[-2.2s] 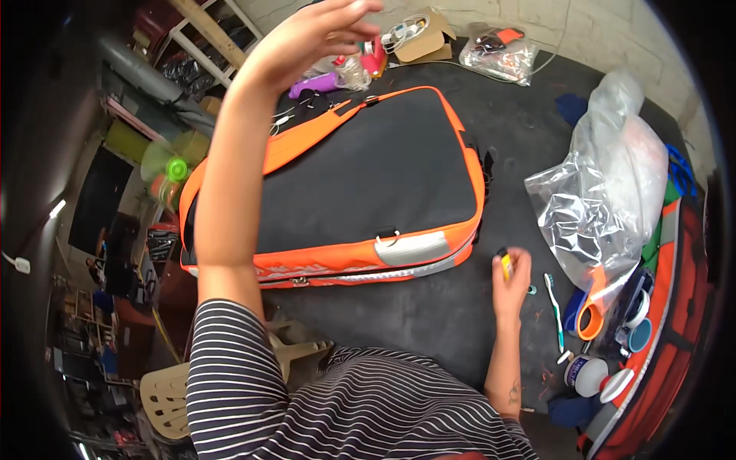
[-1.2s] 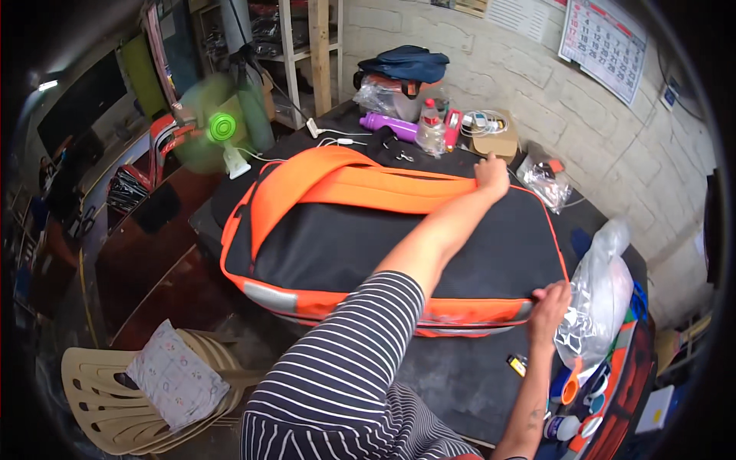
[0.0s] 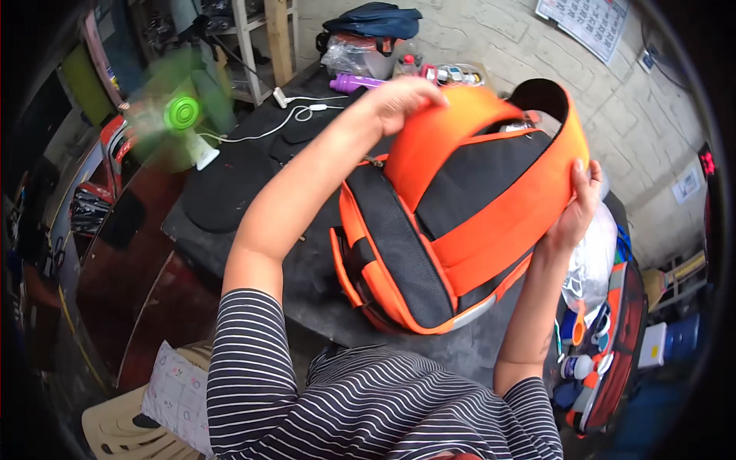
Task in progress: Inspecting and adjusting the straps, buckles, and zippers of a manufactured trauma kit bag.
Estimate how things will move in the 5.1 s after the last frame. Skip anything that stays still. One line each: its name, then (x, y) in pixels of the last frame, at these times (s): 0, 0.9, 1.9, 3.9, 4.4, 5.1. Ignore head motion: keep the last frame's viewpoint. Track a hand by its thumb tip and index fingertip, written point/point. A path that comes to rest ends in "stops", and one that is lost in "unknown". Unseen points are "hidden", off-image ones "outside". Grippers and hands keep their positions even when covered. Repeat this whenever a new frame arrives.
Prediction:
orange and black trauma kit backpack: (466, 207) (487, 201) (575, 234) (557, 228) (552, 229) (524, 210)
left hand: (444, 101)/(446, 100) (564, 6)/(566, 15) (660, 144)/(676, 104) (528, 169)/(586, 159) (496, 147)/(548, 151) (493, 177)/(513, 148)
right hand: (578, 169)/(587, 159) (646, 100)/(650, 90) (684, 165)/(677, 151) (568, 276)/(577, 250) (584, 271)/(589, 260) (536, 275)/(537, 269)

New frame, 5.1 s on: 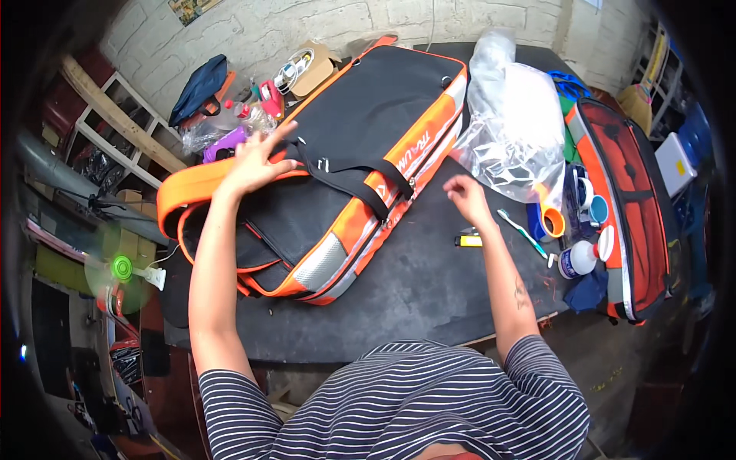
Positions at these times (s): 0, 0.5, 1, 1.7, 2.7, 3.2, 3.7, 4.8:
orange and black trauma kit backpack: (339, 167) (357, 165) (351, 162) stops
yellow lighter: (468, 242) (468, 242) (482, 204) (469, 181) (454, 179) (459, 190) hidden hidden
left hand: (290, 165)/(292, 124) (354, 155)/(354, 147) (435, 155)/(445, 150) (449, 164)/(443, 161) (443, 162)/(447, 163) (446, 163)/(445, 165) (451, 166)/(445, 165) (446, 156)/(457, 168)
right hand: (452, 197)/(448, 190) (488, 233)/(487, 227) (465, 205)/(474, 193) (452, 180)/(451, 181) (453, 186)/(455, 182) (447, 185)/(457, 183) (455, 182)/(451, 185) (449, 183)/(460, 162)

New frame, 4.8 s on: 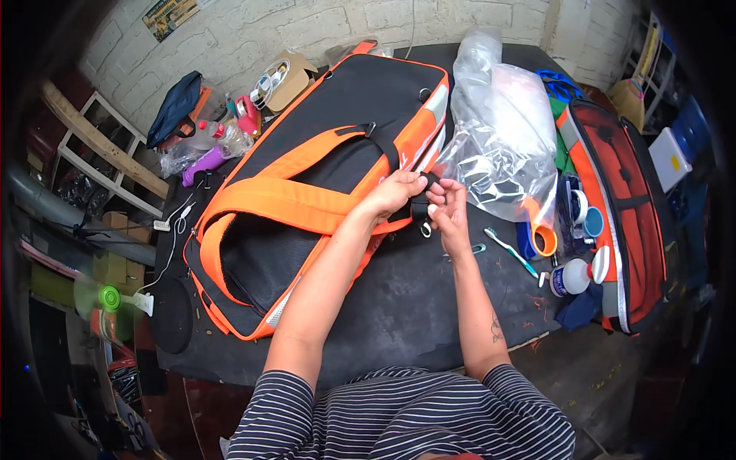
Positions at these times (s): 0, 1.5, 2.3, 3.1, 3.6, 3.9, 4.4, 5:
yellow lighter: hidden (468, 194) (441, 143) (429, 172) hidden hidden hidden hidden
left hand: (426, 179)/(439, 190) (444, 224)/(420, 201) (405, 130)/(405, 127) (418, 142)/(406, 142) (418, 150)/(416, 151) (419, 143)/(419, 151) (418, 146)/(417, 154) (421, 152)/(411, 155)
right hand: (430, 208)/(442, 183) (475, 173)/(468, 170) (421, 155)/(426, 143) (407, 172)/(414, 172) (430, 169)/(420, 158) (418, 173)/(416, 165) (412, 176)/(414, 165) (419, 178)/(419, 168)

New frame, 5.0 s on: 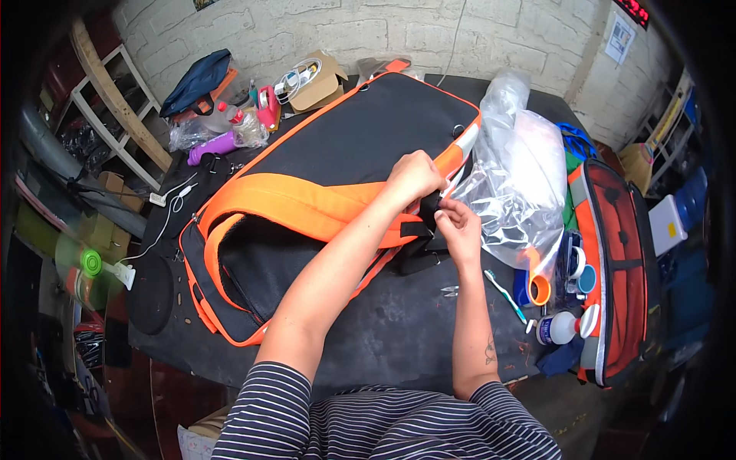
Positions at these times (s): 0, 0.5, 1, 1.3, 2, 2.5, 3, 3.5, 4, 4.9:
orange and black trauma kit backpack: (336, 198) (334, 198) (334, 198) (337, 198) (351, 191) stops
yellow lighter: hidden (449, 216) (451, 211) (467, 203) (476, 189) (460, 187) (458, 185) (476, 188) (471, 189) (463, 191)
left hand: (444, 187)/(433, 187) (446, 180)/(433, 187) (444, 178)/(433, 183) (430, 186)/(458, 185) (454, 150)/(458, 159) (445, 148)/(450, 153) (442, 149)/(449, 156) (450, 156)/(456, 162) (447, 163)/(457, 165) (449, 152)/(455, 162)
right hand: (437, 212)/(438, 201) (440, 211)/(443, 202) (435, 201)/(437, 212) (445, 205)/(449, 208) (466, 186)/(466, 182) (448, 181)/(458, 182) (447, 182)/(454, 183) (458, 176)/(453, 185) (467, 186)/(457, 190) (453, 188)/(454, 190)

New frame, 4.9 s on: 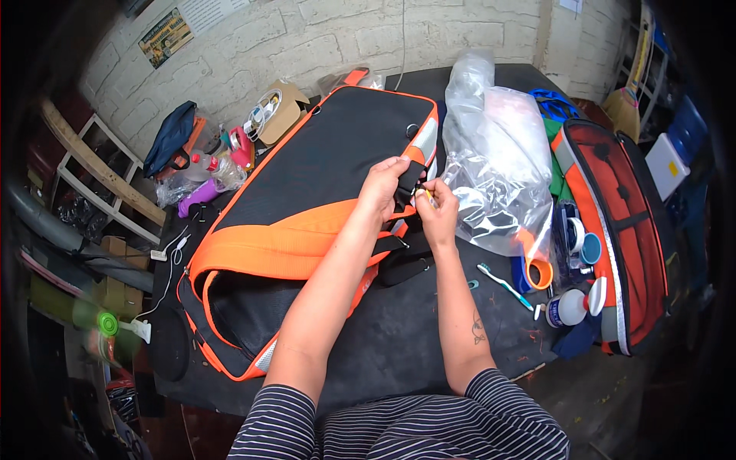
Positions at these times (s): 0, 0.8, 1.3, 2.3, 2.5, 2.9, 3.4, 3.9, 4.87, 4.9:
orange and black trauma kit backpack: (316, 217) (298, 251) (271, 275) (312, 222) stops
yellow lighter: (427, 193) (482, 274) (485, 285) (485, 285) (483, 278) (464, 245) (422, 183) (411, 188) stops
left hand: (406, 156)/(415, 164) (242, 291)/(256, 217) (212, 177)/(193, 161) (393, 188)/(400, 158) (398, 158)/(399, 153) (394, 162)/(393, 162) (389, 165)/(390, 165) unknown
right hand: (419, 192)/(421, 193) (466, 266)/(484, 252) (344, 117)/(328, 100) (468, 223)/(473, 217) (485, 274)/(490, 266) (424, 190)/(425, 186) (414, 173)/(423, 177) (406, 183)/(421, 178) stops

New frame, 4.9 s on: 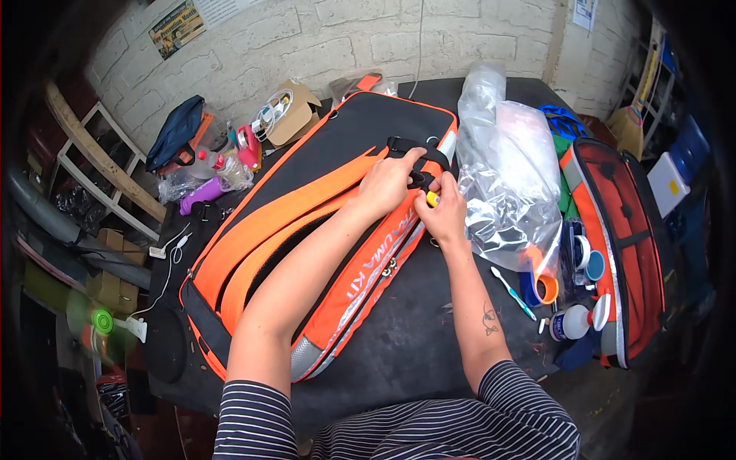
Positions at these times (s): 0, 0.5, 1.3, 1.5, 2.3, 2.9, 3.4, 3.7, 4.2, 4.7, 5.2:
orange and black trauma kit backpack: (328, 224) (326, 224) (326, 228) (324, 228) (326, 229) (325, 247) (249, 331) (253, 330) (205, 378) (253, 294) (285, 249)
yellow lighter: (431, 199) (433, 198) (429, 176) (428, 170) (429, 172) (491, 310) stops
left hand: (406, 179)/(421, 152) (405, 178)/(418, 151) (376, 169)/(367, 145) (365, 152)/(376, 152) (355, 141)/(370, 142) (296, 192)/(282, 128) (79, 155)/(108, 155) (75, 110)/(94, 131) (30, 213)/(23, 171) (123, 364)/(105, 329) (284, 288)/(280, 279)
right hand: (422, 192)/(438, 188) (424, 191)/(439, 187) (450, 160)/(452, 163) (415, 166)/(426, 160) (415, 167)/(433, 154) (490, 277)/(507, 267) (216, 112)/(252, 10) (125, 109)/(144, 56) unknown

